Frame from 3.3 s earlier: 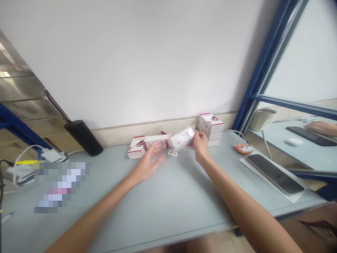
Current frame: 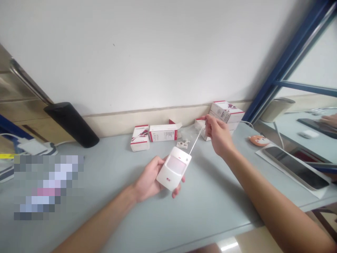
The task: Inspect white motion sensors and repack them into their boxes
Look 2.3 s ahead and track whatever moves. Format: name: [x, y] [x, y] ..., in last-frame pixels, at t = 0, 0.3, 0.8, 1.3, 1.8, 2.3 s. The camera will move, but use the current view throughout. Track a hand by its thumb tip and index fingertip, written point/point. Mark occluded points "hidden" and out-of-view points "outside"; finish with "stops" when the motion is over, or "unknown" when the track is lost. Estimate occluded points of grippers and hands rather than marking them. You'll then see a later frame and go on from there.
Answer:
white motion sensor: [174, 169] [170, 168] [163, 171] stops
left hand: [167, 161]/[182, 167] [165, 160]/[177, 173] [161, 161]/[170, 175] [159, 161]/[171, 169] [159, 162]/[172, 168] [159, 164]/[172, 168]
right hand: [207, 115]/[201, 120] [222, 106]/[213, 112] [229, 104]/[217, 109] [231, 103]/[222, 114] [220, 109]/[217, 118] [218, 111]/[215, 119]

